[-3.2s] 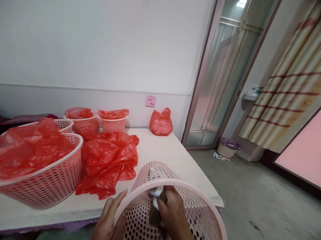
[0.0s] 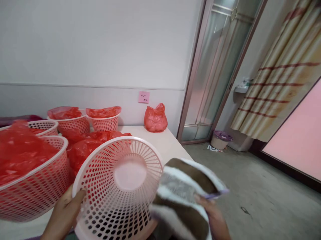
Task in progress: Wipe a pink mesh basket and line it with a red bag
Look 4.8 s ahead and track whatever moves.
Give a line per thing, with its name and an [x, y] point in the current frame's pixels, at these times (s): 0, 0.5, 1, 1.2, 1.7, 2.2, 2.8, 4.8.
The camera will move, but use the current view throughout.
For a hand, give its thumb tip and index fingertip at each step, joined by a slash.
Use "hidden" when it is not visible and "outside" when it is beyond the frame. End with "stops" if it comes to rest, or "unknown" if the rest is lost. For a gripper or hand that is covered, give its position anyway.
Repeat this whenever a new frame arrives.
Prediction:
small pink mesh basket: [119, 188] [122, 178] [125, 169] [135, 162] [136, 143] [137, 137] stops
brown and white striped cloth: [185, 197] [170, 175] [170, 175] [168, 176] [174, 173] [174, 172] [174, 171] [160, 158]
right hand: [194, 189]/[189, 186] [177, 176]/[179, 179] [180, 172]/[180, 172] [174, 163]/[174, 162] [158, 163]/[156, 162] [159, 162]/[158, 162] [157, 162]/[155, 162] [157, 134]/[159, 135]

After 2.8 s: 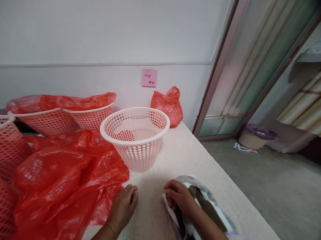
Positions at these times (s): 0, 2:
brown and white striped cloth: [200, 208] [173, 175]
left hand: [137, 192]/[139, 193] [144, 167]/[145, 170]
right hand: [168, 191]/[165, 188] [168, 132]/[169, 133]

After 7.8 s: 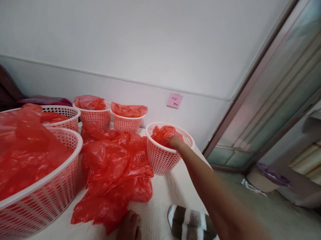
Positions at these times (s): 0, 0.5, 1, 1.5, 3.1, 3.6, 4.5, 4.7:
small pink mesh basket: [167, 151] [167, 151] [166, 151] [168, 150] [157, 132] stops

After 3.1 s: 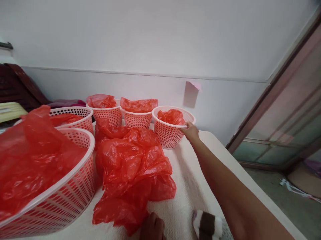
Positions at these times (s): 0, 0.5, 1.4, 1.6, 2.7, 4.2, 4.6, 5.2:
right hand: [180, 128]/[183, 128] [182, 129]/[185, 127] [186, 229]/[179, 214] outside/[183, 238] outside unknown

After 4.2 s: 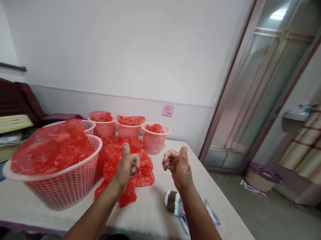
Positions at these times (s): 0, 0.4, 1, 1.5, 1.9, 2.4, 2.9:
left hand: [126, 144]/[137, 166] [116, 148]/[131, 179] [105, 156]/[122, 191] [102, 156]/[119, 191] [103, 161]/[117, 195] [109, 164]/[122, 197] [113, 169]/[123, 201]
right hand: [186, 147]/[165, 162] [200, 150]/[170, 168] [206, 162]/[168, 182] [198, 160]/[166, 183] [185, 164]/[160, 185] [181, 167]/[160, 188] [176, 169]/[158, 188]

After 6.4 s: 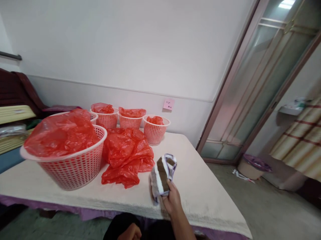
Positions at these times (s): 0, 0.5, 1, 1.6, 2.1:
brown and white striped cloth: [162, 176] [156, 186] [156, 180] [153, 187] [146, 197]
right hand: [167, 179]/[164, 178] [164, 178]/[162, 176] [162, 176]/[160, 176] [173, 174]/[171, 176] [148, 188]/[147, 193]

